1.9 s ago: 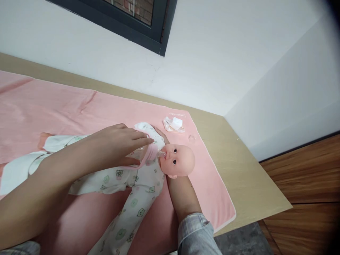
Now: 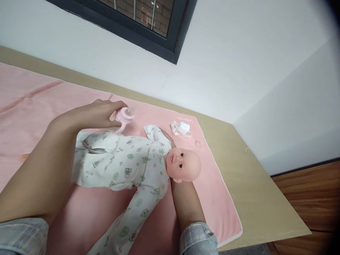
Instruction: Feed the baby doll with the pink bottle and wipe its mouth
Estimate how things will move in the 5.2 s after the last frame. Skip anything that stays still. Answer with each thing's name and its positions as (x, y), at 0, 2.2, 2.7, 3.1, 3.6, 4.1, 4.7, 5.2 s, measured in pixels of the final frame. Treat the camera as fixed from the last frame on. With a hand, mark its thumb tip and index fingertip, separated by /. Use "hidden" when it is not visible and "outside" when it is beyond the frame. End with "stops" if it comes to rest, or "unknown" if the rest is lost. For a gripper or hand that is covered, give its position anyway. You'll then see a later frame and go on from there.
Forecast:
baby doll in white printed pajamas: hidden (135, 165) (136, 169) (135, 169) (132, 155) stops
pink baby bottle: (121, 118) (112, 118) stops
white wipe: (184, 127) (184, 127) (184, 127) (184, 127) (184, 127) (202, 144) (183, 155) (174, 152)

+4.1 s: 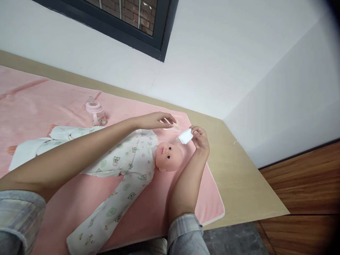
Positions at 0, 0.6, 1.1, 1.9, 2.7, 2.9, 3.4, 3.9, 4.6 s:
white wipe: (185, 136) (163, 144) (152, 140) (153, 146) (155, 150) (156, 151) (157, 147) (158, 147) (158, 150)
left hand: (172, 127)/(175, 124) (162, 143)/(165, 136) (157, 142)/(158, 141) (157, 148)/(155, 150) (154, 150)/(152, 155) (154, 150)/(153, 156) (153, 145)/(159, 149) (153, 143)/(161, 146) (153, 147)/(163, 151)
right hand: (193, 132)/(192, 133) (172, 142)/(173, 136) (166, 138)/(162, 136) (173, 134)/(171, 130) stops

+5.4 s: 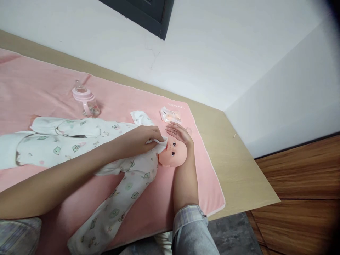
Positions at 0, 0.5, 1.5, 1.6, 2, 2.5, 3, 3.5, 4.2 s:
white wipe: (161, 145) (162, 146) (162, 142) (162, 142) (164, 138) (165, 145) (163, 144) (158, 126) (168, 117)
left hand: (155, 141)/(162, 147) (161, 148)/(161, 151) (159, 141)/(163, 143) (159, 140)/(165, 142) (153, 138)/(164, 141) (155, 143)/(167, 146) (155, 141)/(166, 144) (151, 129)/(158, 132) (127, 100)/(137, 97)
right hand: (175, 125)/(172, 123) (174, 125)/(172, 123) (174, 126)/(172, 123) (174, 126)/(171, 123) (174, 126)/(171, 123) (174, 125)/(171, 123) (174, 125)/(171, 123) (185, 123)/(180, 125) (177, 121)/(174, 122)

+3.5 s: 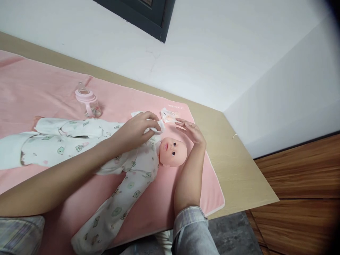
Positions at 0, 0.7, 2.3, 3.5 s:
pink baby bottle: (89, 102) (89, 102) (84, 104) (146, 120)
white wipe: (159, 127) (169, 118) (175, 117) hidden
clear bottle cap: hidden hidden (189, 130) (180, 103)
left hand: (152, 129)/(159, 133) (129, 102)/(139, 99) (90, 106)/(88, 97) (154, 129)/(157, 109)
right hand: (186, 124)/(181, 126) (178, 122)/(174, 123) (185, 131)/(193, 125) (174, 112)/(192, 86)

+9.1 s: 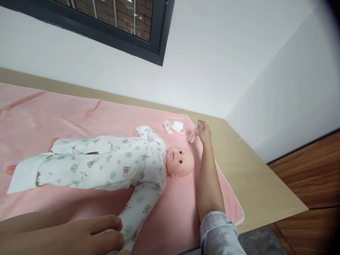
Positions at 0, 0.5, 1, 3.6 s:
pink baby bottle: (193, 135) (194, 134) (193, 131) (107, 125)
right hand: (199, 124)/(199, 121) (195, 131)/(202, 120) (196, 126)/(205, 116) (194, 132)/(197, 129)

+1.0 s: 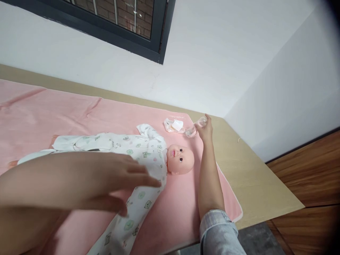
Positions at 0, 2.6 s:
pink baby bottle: (193, 130) (108, 122)
left hand: (137, 194)/(162, 179) (119, 106)/(105, 86)
right hand: (196, 124)/(205, 114) (194, 130)/(196, 128)

